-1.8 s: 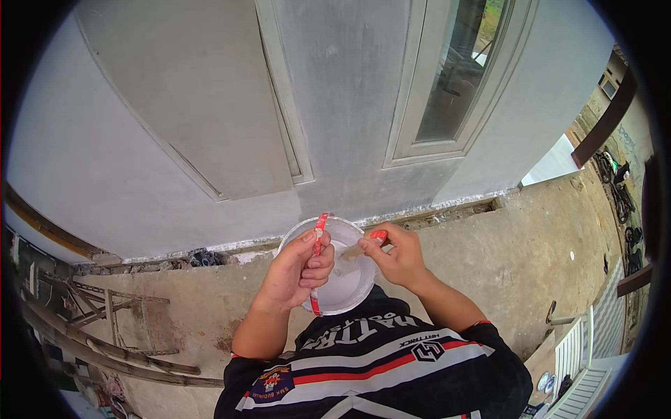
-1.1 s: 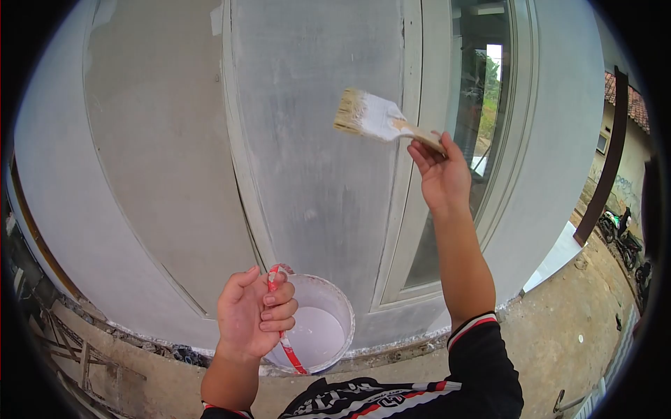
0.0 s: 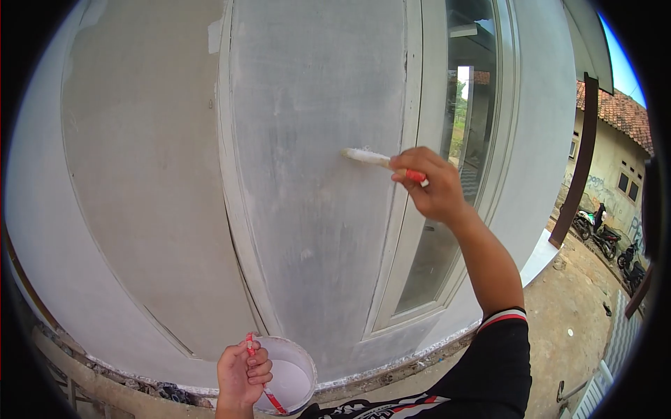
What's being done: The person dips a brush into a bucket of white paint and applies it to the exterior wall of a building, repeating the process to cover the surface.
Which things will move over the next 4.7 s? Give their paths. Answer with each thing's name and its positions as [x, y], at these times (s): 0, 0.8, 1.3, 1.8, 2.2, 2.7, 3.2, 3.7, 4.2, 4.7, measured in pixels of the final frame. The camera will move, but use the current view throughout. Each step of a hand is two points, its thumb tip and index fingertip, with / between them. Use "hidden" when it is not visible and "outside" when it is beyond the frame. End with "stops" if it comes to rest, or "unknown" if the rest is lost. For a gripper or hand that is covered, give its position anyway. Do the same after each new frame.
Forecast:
white paint bucket with red handle: [280, 376] [276, 387] [287, 383] [302, 374] [321, 369] [304, 384] [267, 401] [262, 397] [278, 391] [268, 399]
paintbrush with red-tipped wooden handle: [383, 162] [372, 224] [415, 21] [393, 185] [370, 287] [358, 280] [361, 8] [346, 189] [339, 309] [342, 246]
left hand: [240, 342]/[253, 349] [242, 356]/[253, 363] [251, 357]/[262, 364] [269, 350]/[280, 356] [287, 350]/[298, 355] [271, 363]/[282, 369] [229, 372]/[247, 384] [222, 369]/[242, 384] [239, 368]/[258, 381] [230, 373]/[247, 385]
right hand: [395, 177]/[397, 164] [384, 237]/[385, 228] [434, 16]/[435, 13] [393, 220]/[395, 210] [371, 315]/[369, 310] [367, 282]/[365, 278] outside [343, 226]/[342, 220] [344, 335]/[336, 329] [353, 243]/[349, 237]

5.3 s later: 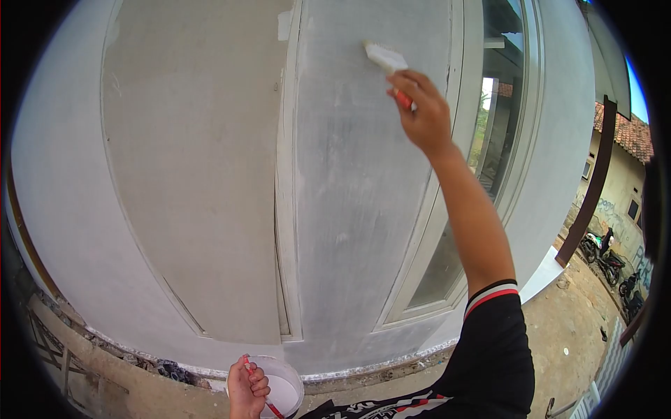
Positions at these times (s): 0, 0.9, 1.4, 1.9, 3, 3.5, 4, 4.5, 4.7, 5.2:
white paint bucket with red handle: [272, 388] [229, 395] [231, 387] [233, 381] [240, 387] [262, 388] [265, 396] [249, 403] [251, 406] [279, 412]
paintbrush with red-tipped wooden handle: [391, 69] [329, 204] [324, 226] [320, 242] hidden [345, 301] [338, 312] [357, 148] [325, 200] [319, 338]
left hand: [238, 358]/[252, 369] [209, 381]/[214, 392] unknown
right hand: [393, 94]/[393, 81] [342, 201]/[341, 193] unknown

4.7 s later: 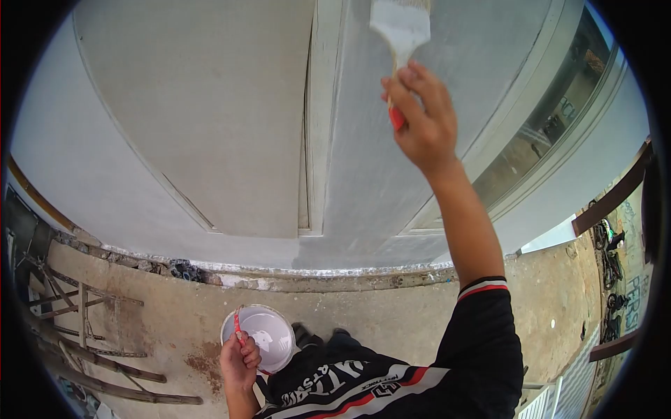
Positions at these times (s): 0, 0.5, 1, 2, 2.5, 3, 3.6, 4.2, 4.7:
white paint bucket with red handle: [259, 339] [291, 340] [299, 359] [327, 355] [309, 357] [301, 362] [325, 367] [309, 380] [300, 373]
paintbrush with red-tipped wooden handle: [401, 50] [343, 239] [417, 192] [374, 238] [426, 168] [554, 46] [400, 233] [557, 74] [427, 195]
left hand: [230, 335]/[243, 339] [245, 348]/[264, 348] [259, 366]/[275, 368] [280, 366]/[299, 366] [264, 360]/[280, 362] [258, 361]/[273, 363] [270, 379]/[289, 379] [253, 386]/[272, 387] [250, 384]/[266, 383]
right hand: [395, 96]/[390, 88] [341, 261]/[340, 259] [422, 202]/[421, 196] [374, 262]/[373, 257] [433, 179]/[433, 172] [541, 74]/[550, 70] [399, 257]/[399, 251] [559, 85]/[563, 74] [420, 221]/[422, 216]

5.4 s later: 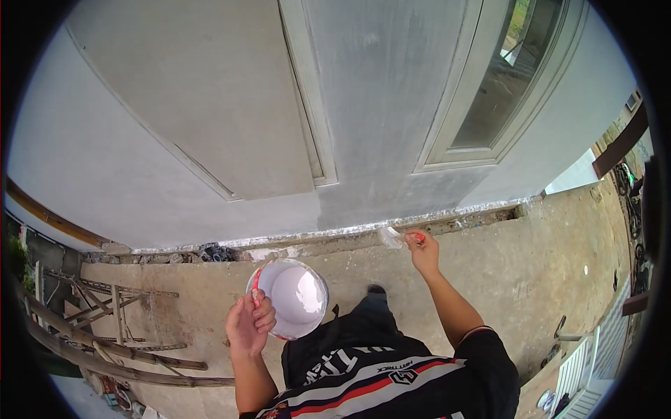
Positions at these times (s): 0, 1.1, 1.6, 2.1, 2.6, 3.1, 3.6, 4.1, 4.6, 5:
white paint bucket with red handle: [288, 299] [195, 332] [186, 334] [194, 338] [201, 342] [202, 348] [204, 347] stops
paintbrush with red-tipped wooden handle: [402, 238] hidden [231, 306] [225, 324] [240, 342] [244, 341] [252, 344] [243, 344] [255, 341] [254, 340]
left hand: [240, 298]/[257, 302] [173, 303]/[195, 321] [165, 309]/[189, 325] [162, 310]/[187, 326] [177, 314]/[200, 331] [179, 320]/[204, 338] unknown
right hand: [407, 237]/[408, 233] [231, 316]/[238, 312] [231, 320]/[237, 318] [230, 329]/[234, 321] [251, 352]/[253, 342] [257, 353]/[258, 345] [259, 351]/[262, 343] [247, 348]/[249, 342] [254, 347]/[260, 341] [253, 344]/[260, 339]

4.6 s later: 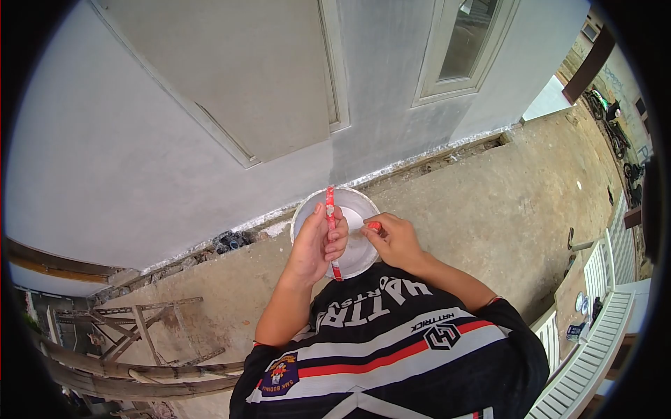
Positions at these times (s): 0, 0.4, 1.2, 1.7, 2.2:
white paint bucket with red handle: [332, 233] [338, 229] [326, 232] [316, 238] [311, 218]
paintbrush with red-tipped wooden handle: [363, 229] [362, 227] [354, 233] [350, 228] [339, 216]
right hand: [364, 236]/[367, 228] [364, 231]/[368, 224] [356, 234]/[362, 229] [352, 232]/[357, 226] [346, 217]/[350, 212]

